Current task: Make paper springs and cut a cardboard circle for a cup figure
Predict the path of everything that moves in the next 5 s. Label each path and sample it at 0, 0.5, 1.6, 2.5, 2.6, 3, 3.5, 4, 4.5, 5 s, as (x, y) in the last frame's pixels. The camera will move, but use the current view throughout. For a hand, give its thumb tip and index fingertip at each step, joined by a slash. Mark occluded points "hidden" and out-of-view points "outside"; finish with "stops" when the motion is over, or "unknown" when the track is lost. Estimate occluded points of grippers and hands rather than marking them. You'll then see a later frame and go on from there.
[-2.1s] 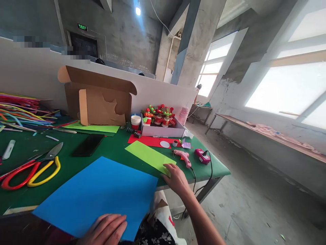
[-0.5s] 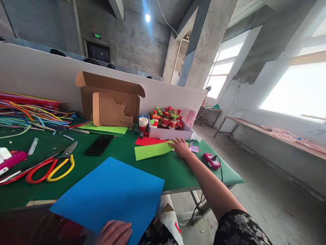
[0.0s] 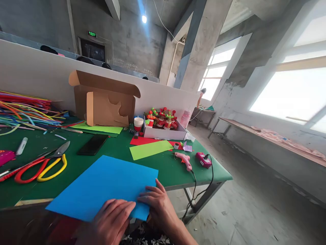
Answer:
blue paper sheet: (107, 188) (135, 182) (137, 178) (137, 177) (136, 177) (136, 177) (138, 177) (138, 178) stops
left hand: (121, 212)/(133, 203) (79, 200)/(104, 188) (106, 173)/(105, 175) (100, 177)/(102, 179) (100, 176)/(102, 179) (101, 176)/(103, 175) (100, 175)/(103, 174) (99, 178)/(102, 177) (99, 179)/(98, 188) (98, 183)/(95, 193)
right hand: (146, 206)/(133, 200) (164, 189)/(157, 183) (165, 175)/(169, 181) (163, 169)/(163, 172) (163, 169)/(163, 172) (164, 169)/(163, 171) (164, 169)/(164, 171) (164, 170)/(169, 178) (164, 172)/(167, 177) (164, 167)/(170, 174)

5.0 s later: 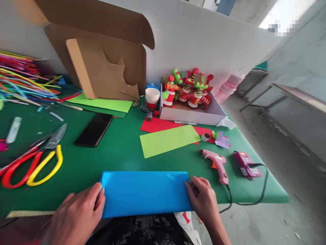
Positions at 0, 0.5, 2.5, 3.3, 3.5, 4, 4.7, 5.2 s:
right hand: (186, 180)/(193, 194) (183, 180)/(189, 188) (185, 178)/(189, 187) (190, 180)/(186, 173) (156, 215)/(149, 194) (137, 215)/(134, 186) (150, 200)/(141, 181) (176, 192)/(172, 173)

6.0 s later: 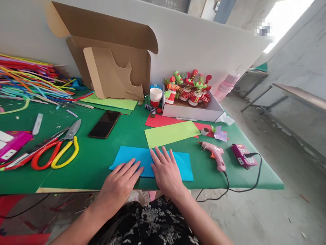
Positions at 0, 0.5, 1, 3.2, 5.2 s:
red utility knife: (35, 151) (35, 151) (35, 151) (35, 151) (15, 181)
left hand: (132, 176)/(143, 168) (174, 183)/(168, 154) (133, 180)/(127, 153) (176, 159)/(171, 141) (12, 186)/(24, 169)
right hand: (152, 165)/(149, 150) (154, 166)/(150, 150) (147, 171)/(156, 150) (153, 155)/(149, 141) (136, 162)/(139, 147)

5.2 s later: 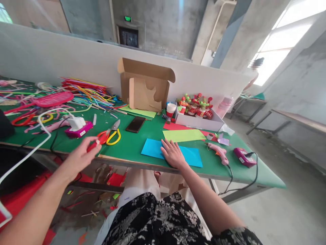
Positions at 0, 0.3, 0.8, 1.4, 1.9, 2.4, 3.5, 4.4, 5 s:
red utility knife: (97, 142) (117, 153) (120, 154) (122, 157) (125, 153) (124, 155) (129, 156) (134, 158) (137, 159)
left hand: (99, 142)/(98, 138) (117, 153)/(116, 153) (122, 151)/(121, 151) (124, 157)/(124, 156) (121, 154)/(128, 150) (119, 155)/(127, 151) (123, 157)/(131, 153) (128, 158)/(136, 154) (130, 159)/(138, 155)
right hand: (159, 148)/(161, 140) (156, 152)/(159, 142) (157, 151)/(159, 142) (157, 152)/(159, 142) (156, 153)/(154, 145) stops

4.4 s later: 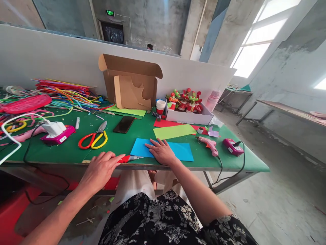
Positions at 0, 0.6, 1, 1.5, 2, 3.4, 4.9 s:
red utility knife: (124, 159) (127, 160) (127, 158) (133, 159) (136, 160) (145, 161) (156, 162)
left hand: (117, 160)/(126, 155) (119, 160)/(128, 155) (120, 159)/(127, 154) (127, 160)/(134, 156) (130, 161)/(136, 156) (140, 161)/(146, 156) (150, 162)/(156, 158)

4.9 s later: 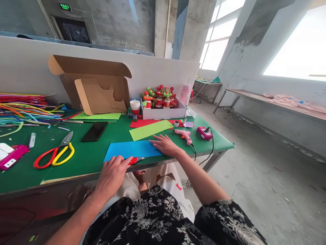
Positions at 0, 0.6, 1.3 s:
red utility knife: (132, 161) (136, 161) (142, 160)
left hand: (126, 163)/(132, 157) (130, 163)/(136, 157) (137, 163)/(142, 156)

